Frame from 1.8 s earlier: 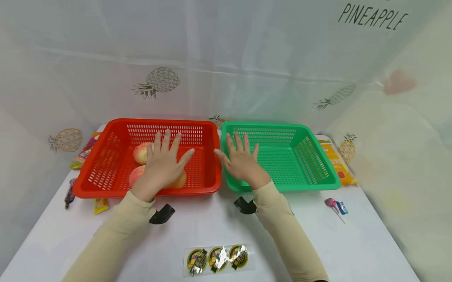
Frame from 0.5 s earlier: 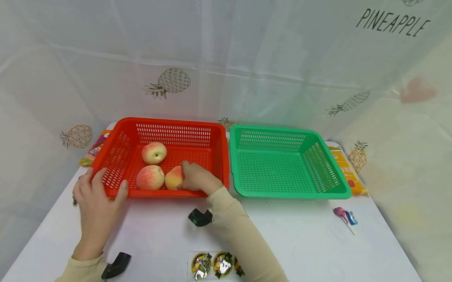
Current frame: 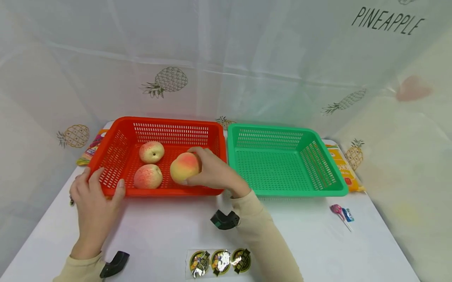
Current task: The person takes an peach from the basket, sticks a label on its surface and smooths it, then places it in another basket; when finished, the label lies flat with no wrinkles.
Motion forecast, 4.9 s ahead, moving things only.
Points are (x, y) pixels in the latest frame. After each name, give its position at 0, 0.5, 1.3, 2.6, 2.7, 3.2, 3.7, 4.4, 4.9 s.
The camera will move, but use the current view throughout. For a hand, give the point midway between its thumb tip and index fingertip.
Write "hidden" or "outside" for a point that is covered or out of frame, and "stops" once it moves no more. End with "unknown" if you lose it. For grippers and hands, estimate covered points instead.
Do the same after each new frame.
yellow-orange peach: (185, 168) (215, 200) (216, 220) (216, 217) stops
round black and gold label: (199, 262) (199, 262) (199, 262) (199, 262) (202, 261) (211, 250) (210, 248) (221, 237) (232, 226)
round black and gold label: (220, 262) (220, 262) (220, 262) (220, 262) (222, 259) (231, 248) (230, 245) (216, 260) (216, 258)
glossy label backing strip: (220, 262) (220, 262) (220, 262) (220, 262) (222, 259) (220, 250) (220, 249) (212, 260) (216, 260)
left hand: (106, 179) (106, 179) (106, 178) (196, 264) (197, 265) (203, 253) (203, 249) (190, 263) (215, 222)
right hand: (184, 169) (215, 201) (217, 222) (237, 216) (237, 216) (217, 243) (218, 247) (230, 238) (238, 224)

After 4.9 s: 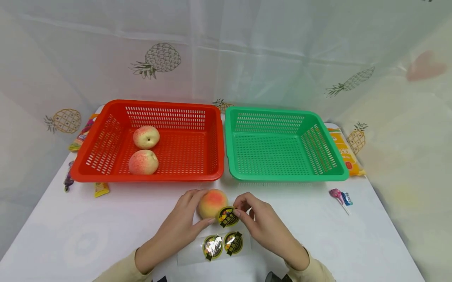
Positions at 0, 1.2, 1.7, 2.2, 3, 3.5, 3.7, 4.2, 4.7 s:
yellow-orange peach: (213, 205) (217, 216) (215, 218) (216, 215) (215, 212) (215, 211) (214, 211) (221, 190) (248, 158)
round black and gold label: (228, 216) (229, 215) (224, 218) (226, 219) (221, 209) (222, 207) (221, 208) (232, 187) (260, 159)
left hand: (211, 210) (219, 210) (220, 207) (220, 203) (221, 209) (219, 208) (218, 209) (228, 187) (258, 158)
right hand: (235, 213) (235, 207) (228, 211) (221, 204) (223, 201) (224, 199) (226, 199) (299, 160) (341, 157)

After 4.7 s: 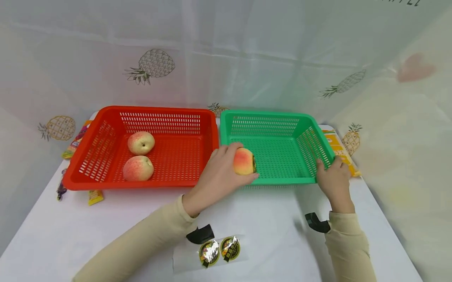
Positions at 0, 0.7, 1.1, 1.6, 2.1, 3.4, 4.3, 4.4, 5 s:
yellow-orange peach: (242, 161) (252, 164) (252, 167) (242, 167) stops
left hand: (253, 162) (258, 165) (256, 168) (241, 157) (110, 172) (101, 175) stops
right hand: (335, 158) (336, 158) (336, 159) (336, 160) (335, 158) (126, 173) (130, 171) (126, 171) (138, 170)

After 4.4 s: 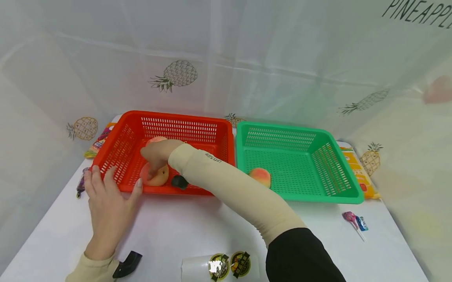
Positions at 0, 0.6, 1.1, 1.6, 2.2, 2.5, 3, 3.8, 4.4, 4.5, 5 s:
pink speckled peach: (155, 173) (163, 171) (211, 196) (226, 230) stops
round black and gold label: (219, 266) (219, 266) (219, 266) (219, 266) (219, 266) (219, 266) (218, 264) (227, 264) (226, 264) (226, 263) (238, 255)
left hand: (122, 178) (122, 178) (122, 178) (122, 177) (123, 178) (187, 233) (205, 270) (213, 259) (213, 257) (213, 257) (210, 258)
right hand: (145, 175) (157, 174) (210, 199) (227, 236) (225, 236) (227, 235) (251, 224) (231, 265) (229, 265) (228, 265) (239, 265)

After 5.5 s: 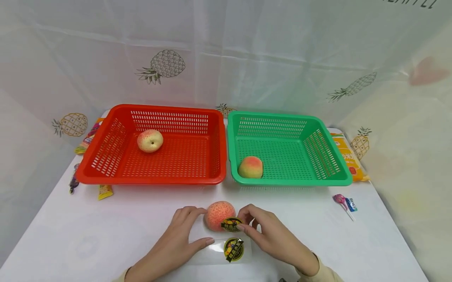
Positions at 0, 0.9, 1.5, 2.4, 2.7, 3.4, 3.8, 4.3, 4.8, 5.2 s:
pink speckled peach: (220, 216) (220, 217) (219, 220) (217, 216) (216, 211) (213, 210) (215, 211) (220, 194) (247, 143) (254, 138)
round black and gold label: (232, 224) (232, 217) (227, 221) (225, 215) (221, 208) (218, 207) (223, 209) (235, 197) (258, 144) (257, 145)
left hand: (210, 230) (220, 211) (224, 217) (217, 211) (215, 205) (211, 203) (215, 206) (230, 191) (253, 141) (261, 136)
right hand: (240, 229) (238, 213) (231, 215) (225, 205) (222, 204) (225, 199) (225, 198) (287, 167) (340, 162) (340, 161)

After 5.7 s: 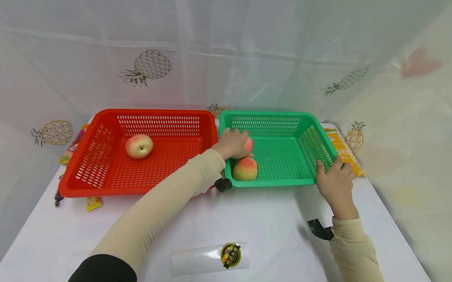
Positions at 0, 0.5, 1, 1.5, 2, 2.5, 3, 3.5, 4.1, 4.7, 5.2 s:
pale yellow and pink peach: (139, 146) (139, 146) (139, 146) (139, 146) (139, 146) (139, 146) (136, 149) (133, 140) (193, 193) (213, 224) (214, 227)
left hand: (253, 144) (251, 145) (225, 146) (103, 172) (94, 176) (88, 178) (88, 178) (87, 179) (88, 179) (88, 179) (160, 219)
right hand: (336, 159) (337, 160) (337, 160) (319, 148) (191, 129) (121, 136) (126, 154) (127, 144) (192, 195) (214, 229) (214, 231)

